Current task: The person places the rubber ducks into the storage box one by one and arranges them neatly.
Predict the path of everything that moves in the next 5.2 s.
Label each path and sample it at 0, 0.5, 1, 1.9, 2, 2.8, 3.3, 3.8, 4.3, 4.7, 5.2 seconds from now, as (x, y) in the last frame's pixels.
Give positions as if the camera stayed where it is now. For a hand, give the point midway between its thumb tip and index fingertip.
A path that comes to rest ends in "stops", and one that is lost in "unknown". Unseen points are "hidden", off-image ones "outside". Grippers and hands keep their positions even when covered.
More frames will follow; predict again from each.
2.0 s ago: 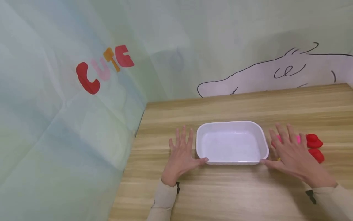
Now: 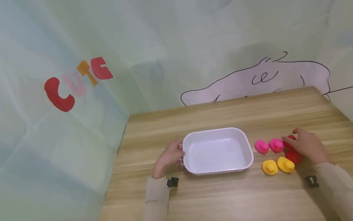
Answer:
small red rubber duck: (290, 141) (293, 130) (262, 125) (208, 134) (206, 137) (195, 146) (196, 149) stops
right hand: (282, 138) (282, 126) (253, 122) (198, 135) (195, 137) (185, 147) (186, 148) (192, 140) (221, 119) (242, 123) (251, 141)

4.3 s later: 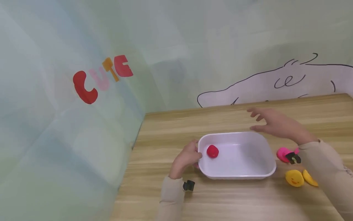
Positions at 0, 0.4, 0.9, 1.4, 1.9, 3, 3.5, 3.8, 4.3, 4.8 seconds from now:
pink rubber duck: (283, 155) (283, 155) (283, 155) (285, 153) (285, 151) (239, 137) (231, 145) (230, 150) stops
right hand: (241, 121) (263, 127) (272, 147) (272, 151) (273, 149) (228, 137) (220, 144) (221, 149) (221, 150) (234, 135)

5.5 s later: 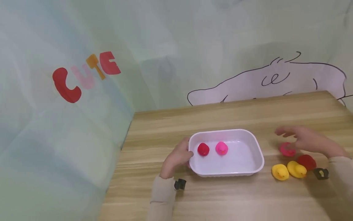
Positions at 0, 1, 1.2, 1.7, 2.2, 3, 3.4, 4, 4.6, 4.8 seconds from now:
pink rubber duck: (287, 149) (282, 140) (275, 135) (251, 134) (240, 139) (237, 146) stops
right hand: (269, 141) (270, 141) (264, 136) (242, 135) (231, 141) (227, 146) (227, 144) (248, 140) (279, 144) (287, 148)

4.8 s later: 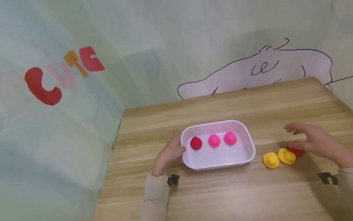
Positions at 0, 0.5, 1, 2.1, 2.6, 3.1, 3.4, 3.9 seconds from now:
red rubber duck: (297, 150) (296, 148) (298, 144) (236, 128) (211, 143) (198, 154) (196, 158) (197, 159)
right hand: (277, 138) (283, 146) (286, 142) (228, 130) (203, 144) (189, 156) (187, 160) (188, 160)

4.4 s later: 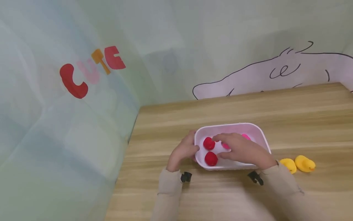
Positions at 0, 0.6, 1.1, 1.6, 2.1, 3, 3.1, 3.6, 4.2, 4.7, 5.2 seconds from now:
yellow rubber duck: (305, 164) (305, 164) (305, 164) (306, 163) (307, 160) (277, 139) (273, 139) (249, 142) (234, 152) (230, 158) (231, 158)

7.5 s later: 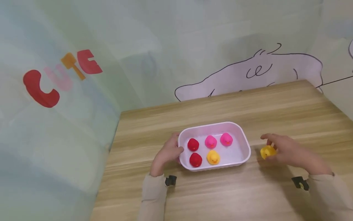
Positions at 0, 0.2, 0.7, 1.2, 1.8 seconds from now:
yellow rubber duck: (268, 152) (268, 149) (259, 136) (239, 138) (231, 153)
right hand: (254, 148) (254, 144) (245, 135) (227, 138) (220, 152)

